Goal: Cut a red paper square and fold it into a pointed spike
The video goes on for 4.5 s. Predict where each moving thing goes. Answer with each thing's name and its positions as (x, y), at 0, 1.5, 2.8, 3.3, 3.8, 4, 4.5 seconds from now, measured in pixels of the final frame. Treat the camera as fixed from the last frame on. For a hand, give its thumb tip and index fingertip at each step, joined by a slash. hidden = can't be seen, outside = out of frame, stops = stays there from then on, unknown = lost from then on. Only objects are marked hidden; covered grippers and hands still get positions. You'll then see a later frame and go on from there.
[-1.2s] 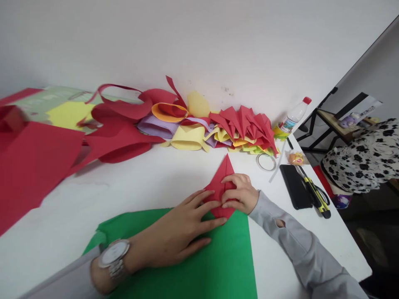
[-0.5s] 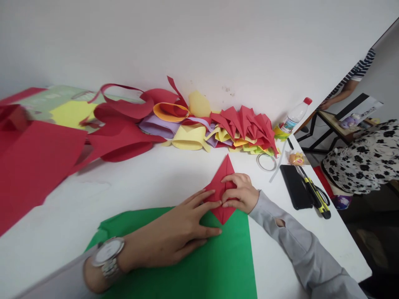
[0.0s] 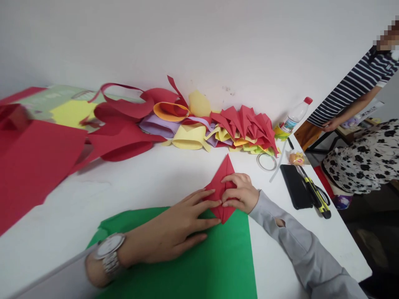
left hand: (203, 233)/(225, 225) (205, 226)/(226, 223) (210, 234)/(223, 236) (200, 238)/(220, 243) (214, 234)/(233, 226) (215, 237)/(231, 221) (212, 239)/(231, 221)
right hand: (221, 207)/(221, 202) (220, 208)/(221, 203) (219, 206)/(221, 202) (219, 206)/(222, 202) (219, 206)/(221, 200) (218, 206)/(219, 190) (219, 196)/(227, 173)

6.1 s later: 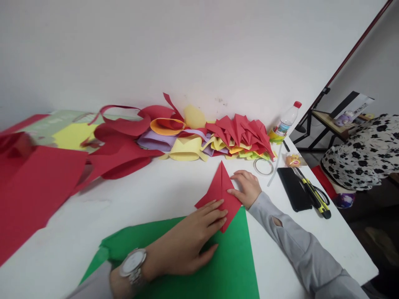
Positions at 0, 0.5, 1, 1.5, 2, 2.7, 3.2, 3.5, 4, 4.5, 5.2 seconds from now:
folded red paper: (220, 195) (219, 198) (218, 198) (219, 199) (219, 198) (220, 198) (228, 192) (225, 191) (209, 215) (214, 213) (217, 214)
left hand: (209, 245)/(229, 224) (206, 244)/(228, 224) (206, 241)/(224, 229) (205, 238)/(219, 229) (210, 225)/(215, 202) (202, 207)/(211, 187) (200, 204)/(211, 187) (196, 195)/(196, 178) (207, 202)/(211, 184) (207, 212)/(210, 194) (210, 228)/(219, 209)
right hand: (227, 190)/(230, 178) (218, 199)/(216, 189) (218, 212)/(216, 189) (220, 234)/(216, 191) (219, 238)/(215, 190) (202, 232)/(216, 190) (215, 214)/(216, 197) (235, 189)/(227, 197) (221, 200)/(228, 188) (223, 202)/(219, 190) (232, 228)/(222, 203)

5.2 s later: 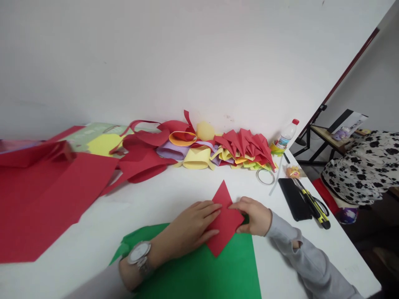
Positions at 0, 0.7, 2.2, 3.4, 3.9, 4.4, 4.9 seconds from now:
left hand: (217, 232)/(224, 214) (212, 264)/(224, 221) (218, 255)/(219, 252) (212, 271)/(221, 262) (210, 273)/(222, 264) (200, 268)/(223, 261) (212, 269)/(226, 260)
right hand: (236, 235)/(227, 209) (227, 237)/(225, 231) (221, 228)/(229, 220) (217, 224)/(224, 216) (215, 223)/(223, 217) (215, 224)/(223, 217) (221, 213)/(226, 204)

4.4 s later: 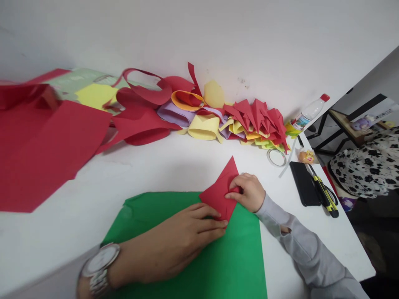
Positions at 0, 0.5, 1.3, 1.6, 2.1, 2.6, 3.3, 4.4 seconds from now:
left hand: (207, 240)/(230, 236) (219, 243)/(233, 235) (220, 236)/(233, 236) (221, 233)/(232, 233) (221, 228)/(230, 223) (216, 233)/(234, 226) (213, 239)/(236, 225) (210, 243)/(237, 227)
right hand: (221, 198)/(229, 192) (228, 188)/(234, 181) (229, 188)/(236, 181) (231, 186)/(235, 186) (229, 185)/(233, 185) (227, 186)/(232, 186) (223, 203)/(232, 185) (240, 180)/(236, 178)

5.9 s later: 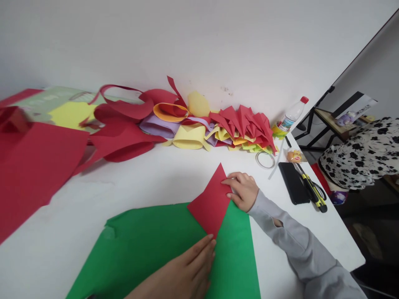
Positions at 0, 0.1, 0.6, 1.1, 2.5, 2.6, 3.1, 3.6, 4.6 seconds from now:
folded red paper: (213, 203) (212, 204) (212, 202) (214, 202) (217, 201) (216, 199) (217, 199) (217, 194) (217, 195)
right hand: (226, 195)/(222, 183) (226, 195)/(222, 185) (214, 223)/(217, 204) (214, 222)/(214, 204) (213, 228)/(209, 208) (213, 228)/(209, 208) (214, 230)/(218, 207) (216, 221)/(218, 200) (217, 219)/(214, 199)

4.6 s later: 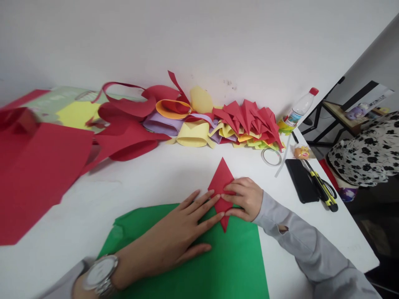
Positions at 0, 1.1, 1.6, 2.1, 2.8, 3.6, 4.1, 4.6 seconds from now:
left hand: (211, 244)/(227, 216) (199, 228)/(220, 226) (202, 228)/(225, 225) (209, 206)/(220, 206) (220, 214)/(221, 226) (220, 210)/(215, 197) (215, 214)/(220, 204) (214, 212)/(224, 203)
right hand: (223, 217)/(220, 197) (221, 231)/(218, 189) (221, 232)/(215, 191) (221, 232)/(220, 178) (222, 231)/(217, 185) (222, 232)/(222, 181) (221, 232)/(223, 181) (225, 225)/(223, 181)

